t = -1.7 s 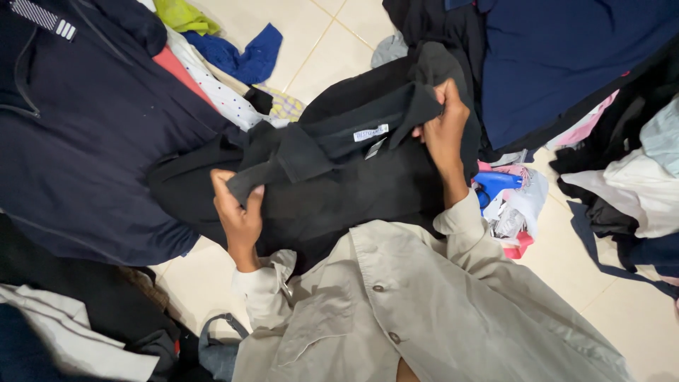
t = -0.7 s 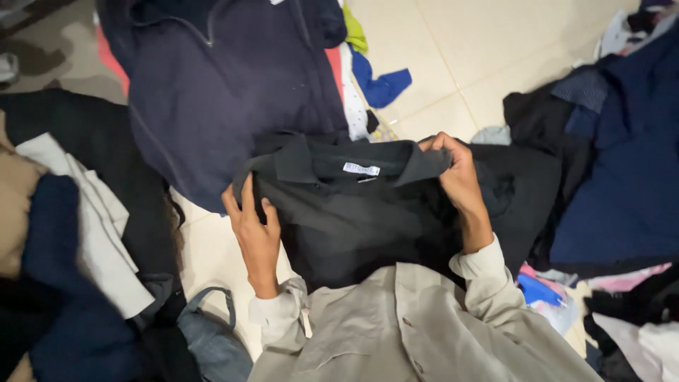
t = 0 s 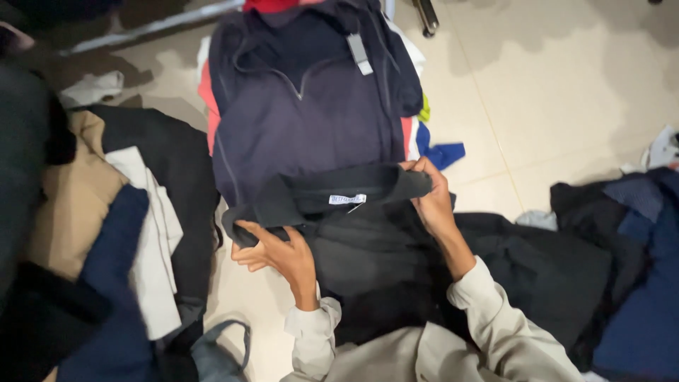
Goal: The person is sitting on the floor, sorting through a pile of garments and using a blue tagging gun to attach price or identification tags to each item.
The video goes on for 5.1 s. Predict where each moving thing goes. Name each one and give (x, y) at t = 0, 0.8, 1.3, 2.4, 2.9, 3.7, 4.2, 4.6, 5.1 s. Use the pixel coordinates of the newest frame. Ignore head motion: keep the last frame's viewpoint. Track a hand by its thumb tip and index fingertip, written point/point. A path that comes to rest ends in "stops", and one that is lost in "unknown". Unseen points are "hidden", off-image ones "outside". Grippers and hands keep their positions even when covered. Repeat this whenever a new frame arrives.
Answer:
black polo shirt: (355, 249) (335, 175) (323, 126) (341, 113) (336, 112) (319, 105) (321, 119) (318, 120) (313, 121)
left hand: (286, 223)/(242, 217) (231, 94)/(191, 85) (248, 50)/(206, 17) (291, 117)/(272, 94) (309, 164)/(291, 144) (304, 171)/(289, 159) (267, 155)/(250, 159) (301, 195)/(280, 192) (254, 194)/(219, 192)
right hand: (405, 173)/(416, 185) (400, 49)/(394, 59) (359, 25)/outside (360, 104)/(367, 71) (378, 145)/(381, 117) (368, 174)/(366, 172) (360, 173)/(359, 174) (390, 181)/(407, 171) (395, 165)/(406, 160)

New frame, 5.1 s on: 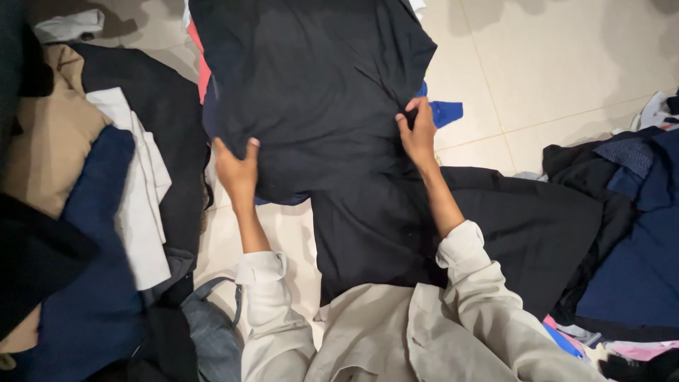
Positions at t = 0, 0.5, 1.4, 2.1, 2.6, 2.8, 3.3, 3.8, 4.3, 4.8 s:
black polo shirt: (313, 69) (320, 75) (299, 68) (289, 82) stops
left hand: (256, 141)/(219, 138) (224, 119)/(233, 126) (335, 155)/(335, 148) (334, 136)/(313, 101) (364, 165)/(352, 138) (382, 182)/(378, 161) (425, 212)/(418, 196) (466, 235)/(461, 207) (527, 306)/(535, 268) (524, 341)/(536, 324)
right hand: (397, 114)/(408, 108) (449, 92)/(455, 80) (394, 122)/(389, 110) (350, 147)/(355, 115) (366, 179)/(360, 156) (385, 200)/(377, 179) (414, 226)/(416, 210) (459, 238)/(469, 213) (508, 277)/(541, 269) (537, 346)/(549, 339)

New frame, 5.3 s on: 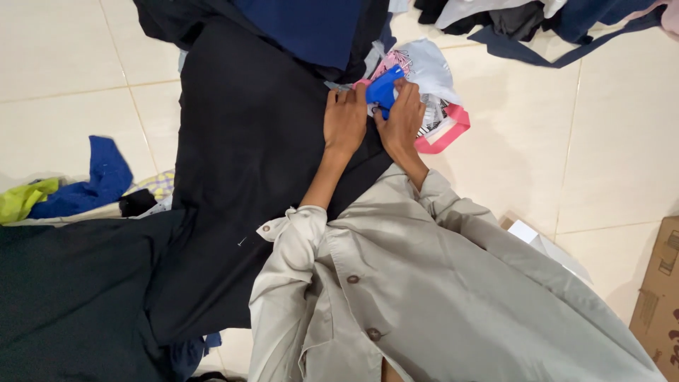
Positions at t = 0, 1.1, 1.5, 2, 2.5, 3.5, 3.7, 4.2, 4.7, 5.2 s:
navy polo shirt with chest logo: (308, 23) (308, 23) outside outside outside outside outside outside outside outside
blue tagging gun: (383, 88) (405, 103) stops
left hand: (359, 108)/(359, 91) (330, 65)/(335, 52) (323, 55)/(323, 49) (344, 79)/(340, 66) (280, 27)/(275, 4) (205, 44)/(147, 50) (206, 41)/(189, 48) (123, 70)/(143, 75) (184, 70)/(179, 51) (152, 48)/(130, 48)
right hand: (376, 113)/(393, 86) (364, 92)/(376, 69) (342, 64)/(339, 51) (328, 41)/(329, 41) (335, 71)/(339, 76) (343, 35)/(357, 6) (336, 36)/(347, 18) (349, 63)/(332, 58) (351, 30)/(350, 24) (351, 15)/(355, 6)

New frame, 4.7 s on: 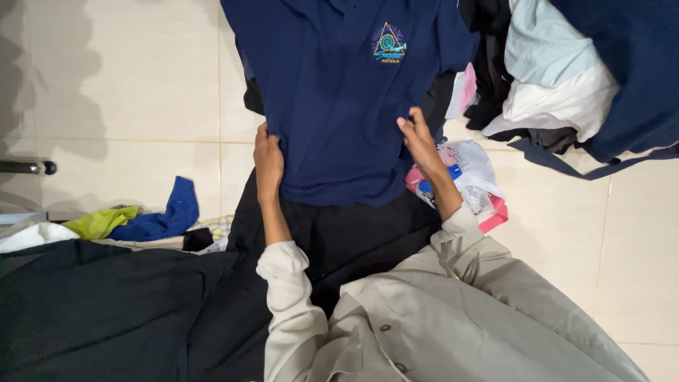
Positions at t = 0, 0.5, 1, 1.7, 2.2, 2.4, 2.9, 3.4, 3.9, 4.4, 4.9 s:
navy polo shirt with chest logo: (339, 90) (339, 91) (341, 112) (331, 120) (263, 172) (230, 227) (229, 263) (272, 250) (264, 263) (282, 274) (300, 251)
left hand: (274, 135)/(272, 121) (256, 118)/(239, 116) (287, 180)/(279, 176) (254, 159)/(245, 134) (180, 237)/(165, 221) (133, 283)/(106, 276) (182, 340)/(185, 328) (249, 319)/(236, 312) (223, 313)/(204, 293) (229, 355)/(238, 360) (267, 254)/(258, 237)
right hand: (403, 120)/(402, 116) (404, 110)/(408, 105) (409, 112)/(411, 103) (409, 104)/(414, 104) (315, 133)/(323, 111) (267, 138)/(278, 113) (272, 160)/(274, 159) (310, 170)/(322, 140) (295, 193)/(260, 172) (318, 180)/(310, 165) (275, 218)/(268, 225)

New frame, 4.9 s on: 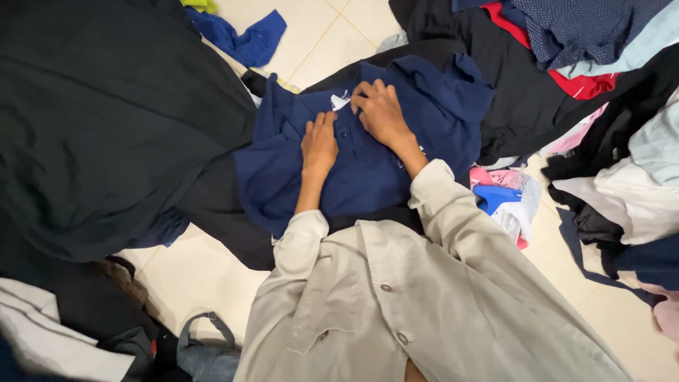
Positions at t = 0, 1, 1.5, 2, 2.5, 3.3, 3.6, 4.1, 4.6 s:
navy polo shirt with chest logo: (361, 159) (362, 163) (361, 159) (359, 161) (361, 166) (332, 156) stops
blue tagging gun: (494, 197) (494, 197) (494, 197) (494, 197) (494, 197) (494, 197) (494, 197) (507, 213) (508, 214)
left hand: (328, 141)/(334, 119) (340, 120)/(331, 100) (347, 112)/(342, 102) (341, 114)/(342, 112) (349, 135)/(350, 131) (383, 132)/(389, 127) (488, 159)/(496, 158) (504, 204)/(508, 206) (487, 200)/(492, 201)
right hand: (366, 114)/(358, 114) (357, 121)/(350, 114) (362, 114)/(357, 100) (345, 124)/(342, 94) (354, 127)/(356, 129) (462, 137)/(456, 132) (523, 200)/(533, 195) (489, 225)/(523, 219) (495, 223)/(532, 221)

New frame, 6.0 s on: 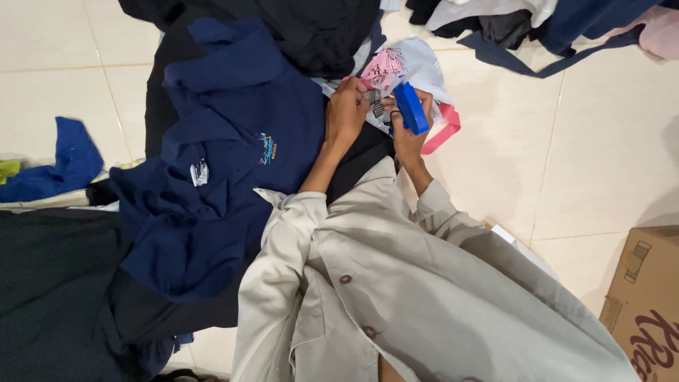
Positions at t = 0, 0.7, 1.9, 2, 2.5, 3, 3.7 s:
navy polo shirt with chest logo: (225, 159) (225, 159) (225, 159) (225, 159) (225, 159) (249, 167) (252, 166)
blue tagging gun: (410, 108) (389, 100) (215, 169) (208, 174) (199, 173) (212, 160) (204, 170)
black-and-white striped tag: (372, 100) (324, 90) (159, 192) (157, 198) (164, 199) (187, 178) (180, 189)
left hand: (365, 102)/(364, 93) (327, 76)/(319, 58) (160, 187)/(145, 188) (157, 194)/(145, 196) (160, 206)/(145, 205) (179, 221)/(154, 220) (182, 218)/(175, 211)
right hand: (394, 107)/(407, 90) (398, 118)/(396, 118) (193, 190)/(191, 170) (189, 197)/(185, 177) (179, 193)/(185, 177) (193, 179)/(200, 167) (188, 187)/(196, 182)

